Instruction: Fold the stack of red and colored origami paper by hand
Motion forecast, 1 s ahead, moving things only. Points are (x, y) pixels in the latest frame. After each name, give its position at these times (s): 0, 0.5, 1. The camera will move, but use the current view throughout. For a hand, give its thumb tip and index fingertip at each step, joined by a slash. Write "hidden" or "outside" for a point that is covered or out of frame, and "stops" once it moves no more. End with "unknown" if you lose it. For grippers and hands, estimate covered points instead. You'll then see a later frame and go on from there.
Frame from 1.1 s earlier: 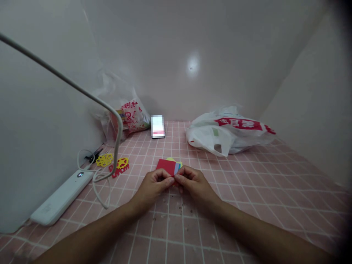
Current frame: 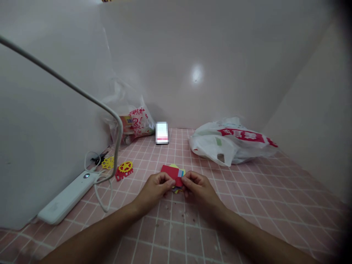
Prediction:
left hand: (176, 180)/(171, 186) (177, 179)/(173, 187) (180, 186)/(175, 192)

